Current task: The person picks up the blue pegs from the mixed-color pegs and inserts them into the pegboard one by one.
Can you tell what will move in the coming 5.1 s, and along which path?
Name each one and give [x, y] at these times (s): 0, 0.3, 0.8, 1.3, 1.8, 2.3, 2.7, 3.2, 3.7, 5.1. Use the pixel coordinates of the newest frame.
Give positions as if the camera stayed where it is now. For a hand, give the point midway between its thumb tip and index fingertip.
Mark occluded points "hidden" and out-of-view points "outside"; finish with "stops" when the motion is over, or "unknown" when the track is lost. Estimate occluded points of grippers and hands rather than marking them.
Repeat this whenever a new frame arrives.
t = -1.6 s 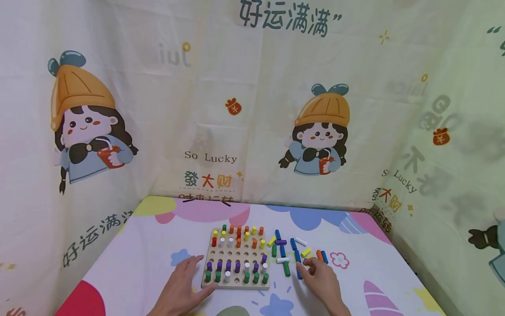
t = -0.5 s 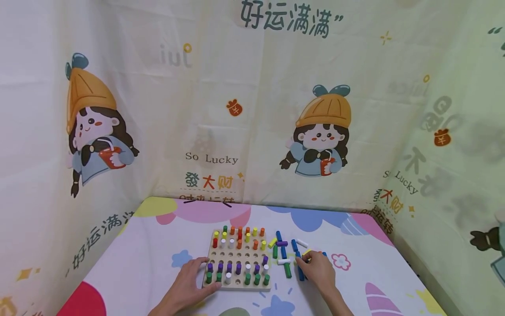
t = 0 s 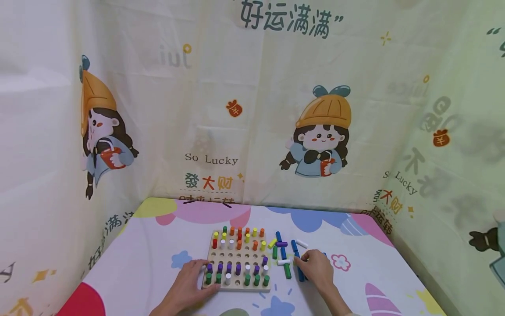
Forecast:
blue peg: [297, 255] [297, 254] [297, 254] [299, 254] [296, 256] [287, 257] [279, 256] [268, 256] [254, 256] [233, 255]
right hand: [299, 266] [300, 267] [300, 267] [302, 265] [298, 263] [290, 258] [285, 258] [272, 257] [258, 257] [235, 255]

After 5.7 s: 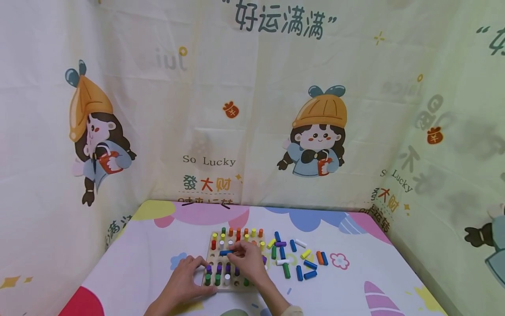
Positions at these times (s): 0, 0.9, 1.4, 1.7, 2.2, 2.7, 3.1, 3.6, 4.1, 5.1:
blue peg: [225, 253] [217, 252] [215, 254] stops
right hand: [226, 255] [217, 254] [215, 256] [214, 255] [212, 254] [216, 257] [217, 261] [222, 265] [226, 270] [248, 276]

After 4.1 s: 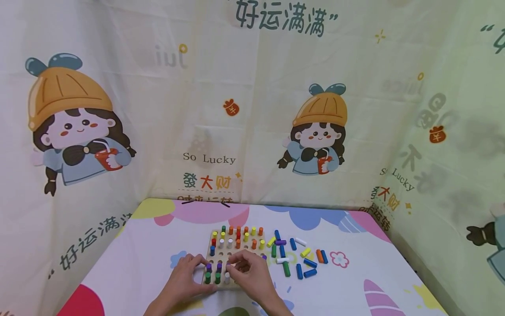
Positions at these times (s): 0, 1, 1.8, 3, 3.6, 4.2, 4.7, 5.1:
right hand: [226, 266] [248, 273] [261, 274] [285, 271] [294, 270] [299, 272] stops

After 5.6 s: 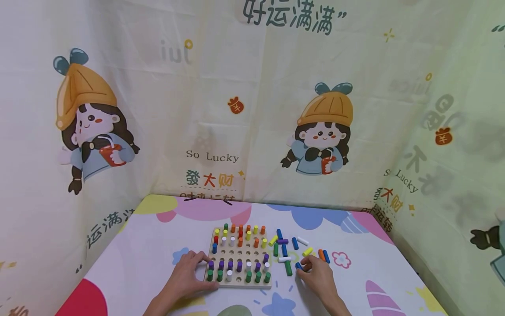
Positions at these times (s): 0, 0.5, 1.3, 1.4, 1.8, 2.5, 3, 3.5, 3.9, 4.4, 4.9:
blue peg: [298, 266] [300, 262] [296, 261] [294, 261] [289, 258] [280, 253] [273, 249] [265, 246] [256, 246] [248, 246] [240, 248]
right hand: [300, 272] [301, 269] [296, 268] [295, 267] [290, 263] [280, 257] [273, 253] [264, 251] [255, 250] [247, 251] [239, 252]

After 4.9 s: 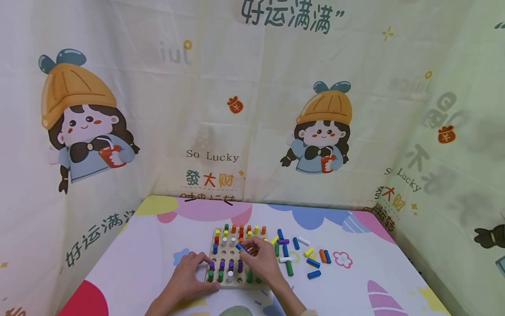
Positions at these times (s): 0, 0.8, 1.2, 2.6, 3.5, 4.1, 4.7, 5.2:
blue peg: [240, 248] [233, 249] [231, 249] [224, 251] stops
right hand: [240, 251] [233, 254] [231, 254] [222, 250] [226, 252] [230, 254] [238, 254] [248, 254]

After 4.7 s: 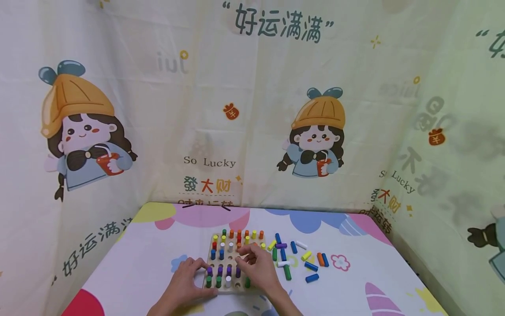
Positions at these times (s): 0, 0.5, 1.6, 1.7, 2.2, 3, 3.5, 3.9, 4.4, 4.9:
right hand: [236, 258] [245, 257] [264, 257] [267, 257] [276, 259] [284, 260] stops

